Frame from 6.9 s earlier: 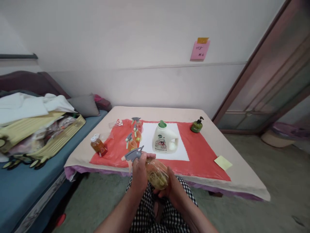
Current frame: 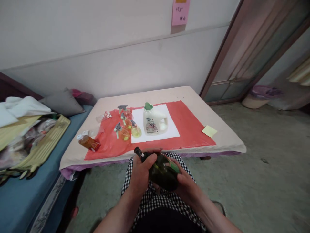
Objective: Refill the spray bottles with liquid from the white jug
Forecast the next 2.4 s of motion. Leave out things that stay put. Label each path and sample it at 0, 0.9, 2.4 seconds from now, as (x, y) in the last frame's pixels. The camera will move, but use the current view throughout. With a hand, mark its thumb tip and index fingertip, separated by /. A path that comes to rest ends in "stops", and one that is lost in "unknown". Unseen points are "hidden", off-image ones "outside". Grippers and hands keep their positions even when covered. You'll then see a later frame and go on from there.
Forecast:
dark green bottle: (162, 171) (158, 138) (164, 105)
black pump head with white tube: (139, 153) (140, 124) (118, 123)
left hand: (155, 153)/(159, 150) (151, 122)/(154, 121) (123, 117)/(130, 120)
right hand: (177, 170)/(165, 157) (167, 132)/(156, 134) (169, 103)/(169, 101)

